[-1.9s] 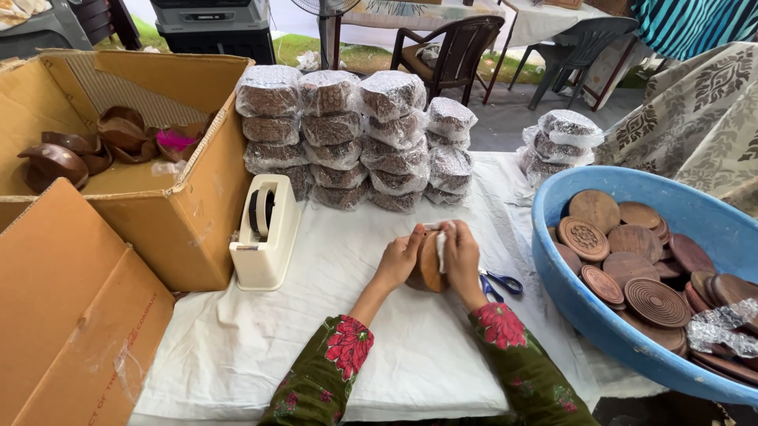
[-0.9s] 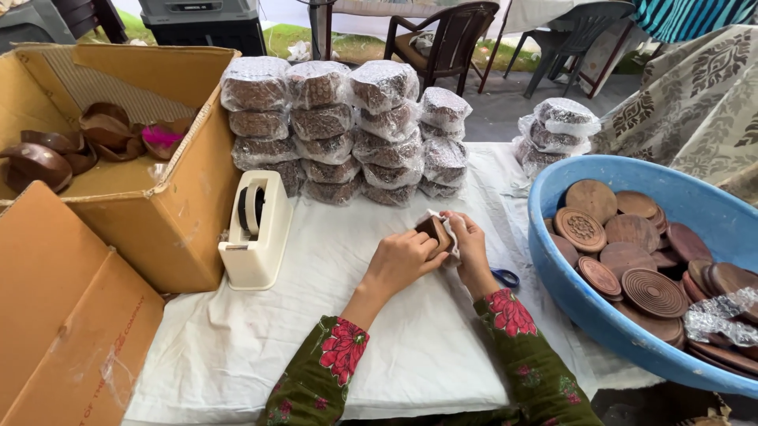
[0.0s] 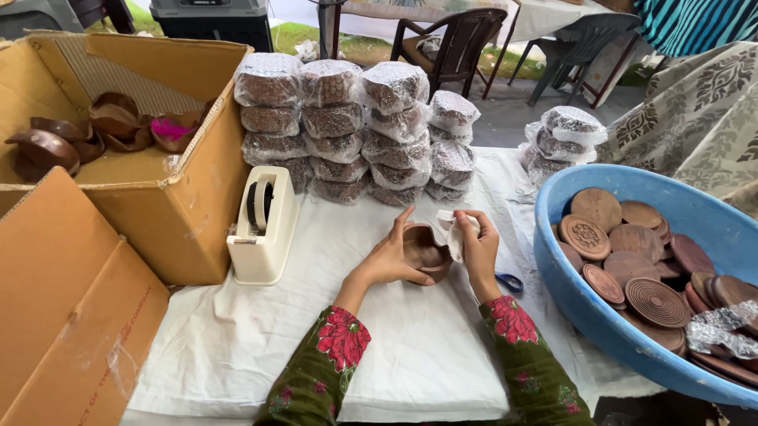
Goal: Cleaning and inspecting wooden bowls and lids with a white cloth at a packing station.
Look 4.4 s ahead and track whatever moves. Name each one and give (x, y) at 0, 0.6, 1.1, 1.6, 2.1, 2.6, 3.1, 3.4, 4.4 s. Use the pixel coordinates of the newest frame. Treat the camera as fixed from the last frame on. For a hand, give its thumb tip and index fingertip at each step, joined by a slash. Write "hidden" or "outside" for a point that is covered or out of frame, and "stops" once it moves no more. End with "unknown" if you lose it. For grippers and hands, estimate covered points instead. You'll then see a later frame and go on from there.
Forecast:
notched wooden bowl: (425, 252) (422, 246) (424, 238) (427, 237) (428, 238) (436, 239) (427, 243) stops
white cloth: (450, 232) (432, 233) (428, 265) (423, 260) (425, 259) (426, 274) (433, 239) hidden hidden
left hand: (430, 285)/(408, 201) (437, 278)/(407, 196) (431, 264)/(408, 198) (429, 268)/(418, 201) (427, 261)/(428, 206) (425, 255)/(434, 209) (439, 269)/(419, 202) (434, 258)/(423, 204) (436, 266)/(428, 207)
right hand: (461, 214)/(457, 214) (445, 236)/(433, 212) (429, 252)/(416, 253) (424, 258)/(409, 234) (428, 251)/(430, 226) (420, 248)/(425, 251) (441, 232)/(445, 221) (422, 250)/(423, 223) (429, 252)/(422, 222)

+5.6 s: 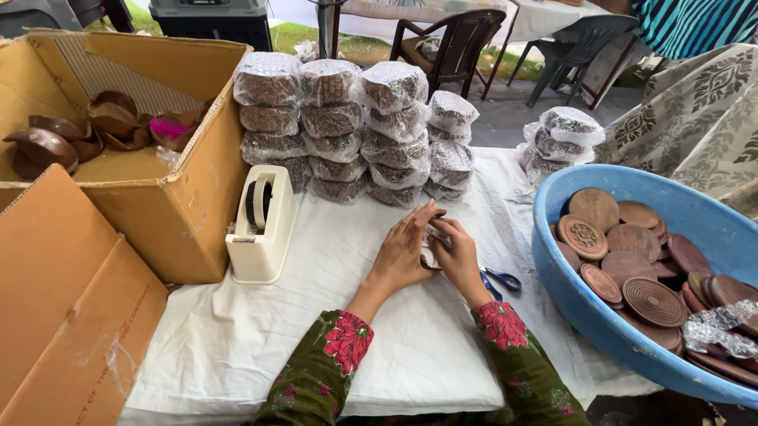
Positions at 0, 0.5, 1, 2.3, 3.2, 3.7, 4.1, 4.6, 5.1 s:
notched wooden bowl: (432, 243) (436, 236) (431, 241) (427, 255) (424, 261) stops
white cloth: (429, 252) (432, 264) hidden (429, 236) (420, 230) (432, 225) (425, 223) (433, 254) (381, 199)
left hand: (435, 265)/(432, 208) (432, 269)/(433, 210) (437, 264)/(431, 207) (437, 271)/(404, 198) (415, 217)/(398, 198) (415, 218)/(412, 203) (406, 219)/(403, 210) (436, 245)/(437, 217) (374, 199)/(374, 190)
right hand: (432, 239)/(432, 220) (431, 252)/(422, 247) (426, 250)/(418, 231) (443, 227)/(434, 220) (430, 237)/(434, 208) (463, 215)/(444, 212) (441, 234)/(439, 212) (453, 234)/(437, 224) (604, 167)/(595, 155)

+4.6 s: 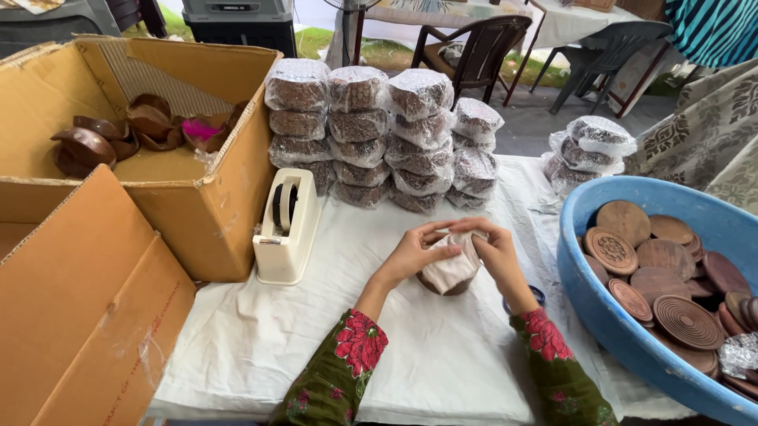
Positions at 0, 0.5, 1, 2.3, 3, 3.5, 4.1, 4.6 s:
white cloth: (451, 260) (401, 203) (403, 213) (404, 216) (404, 215) (403, 214) (437, 257) (409, 235)
olive-brown wooden lid: hidden hidden hidden (611, 269) (645, 231) (626, 213) (470, 223) (424, 198)
left hand: (455, 251)/(456, 223) (393, 203)/(394, 195) (397, 212)/(396, 203) (398, 215)/(395, 206) (399, 215)/(395, 206) (398, 215)/(378, 200) (447, 234)/(446, 235) (407, 211)/(410, 217)
right hand: (472, 241)/(456, 231) (631, 177)/(622, 166) (590, 272)/(608, 262) (601, 260)/(611, 260) (647, 211)/(661, 212) (648, 204)/(650, 201) (486, 206)/(477, 197) (713, 302)/(740, 294)

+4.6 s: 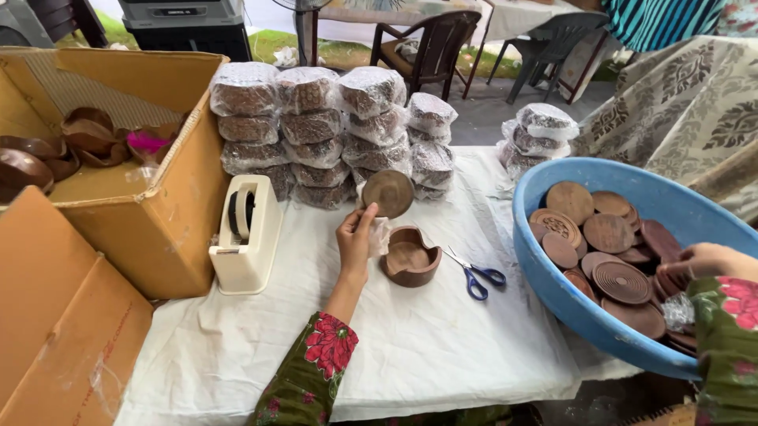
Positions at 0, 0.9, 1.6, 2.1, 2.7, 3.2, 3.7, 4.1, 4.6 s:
white cloth: (375, 232) (376, 234) (378, 234) (392, 242) stops
olive-brown wooden lid: (387, 194) (390, 199) (395, 201) (412, 210) stops
reddish wooden lid: (661, 241) (657, 238) (607, 231) (533, 186) hidden hidden hidden hidden hidden
left hand: (371, 209)/(375, 214) (374, 209)/(378, 221) (377, 211)/(381, 220) (395, 217)/(393, 226) stops
right hand: (660, 269)/(682, 259) (654, 268)/(670, 246) (616, 228)/(626, 214) (556, 168)/(557, 146) (700, 226)/(691, 222) (655, 245)/(651, 229) (600, 235)/(605, 221) (532, 240)/(527, 213) (630, 232)/(641, 223)

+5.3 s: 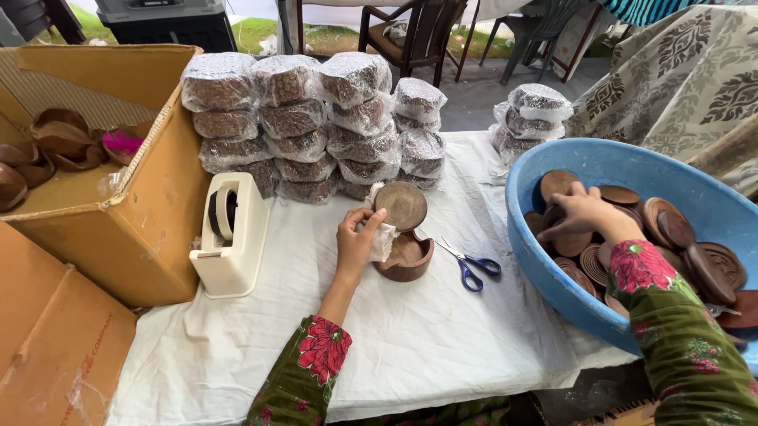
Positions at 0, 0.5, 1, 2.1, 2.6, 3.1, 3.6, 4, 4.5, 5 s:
dark rimmed wooden lid: hidden hidden hidden hidden hidden (606, 237) (595, 184) (580, 199) (580, 199) hidden
right hand: (544, 244)/(549, 198) (597, 201)/(611, 193) (586, 214)/(571, 208) (583, 253)/(576, 223) (574, 254)/(577, 217) (589, 227)/(599, 213) (609, 171)/(623, 167) (587, 240)/(587, 232) (577, 238)/(574, 223) (593, 196)/(600, 174)

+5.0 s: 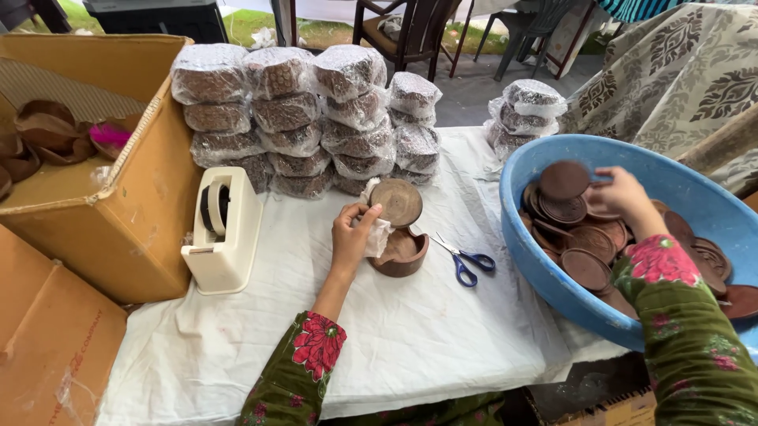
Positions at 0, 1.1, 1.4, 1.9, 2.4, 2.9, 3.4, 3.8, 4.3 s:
white cloth: (375, 234) (384, 234) (396, 241) (397, 252) (367, 237) (369, 243) stops
olive-brown wooden lid: (396, 202) (405, 198) (401, 202) (406, 212) (373, 189) (382, 196) (384, 198) stops
dark brown wooden lid: hidden (530, 142) (429, 202) (419, 217) (358, 193) (360, 203) stops
dark round wooden lid: hidden hidden hidden hidden hidden hidden (549, 226) (558, 203) (590, 189)
left hand: (377, 207)/(375, 219) (385, 208)/(380, 209) (401, 215)/(395, 219) (414, 227)/(402, 219) (348, 200)/(367, 199) (350, 203)/(372, 205) stops
right hand: (586, 196)/(594, 173) (561, 137)/(553, 130) (447, 184)/(438, 181) (436, 198)/(422, 189) (589, 232)/(591, 223) (530, 252)/(517, 211) (533, 241)/(540, 211) (568, 190)/(574, 189) (610, 177)/(616, 178)

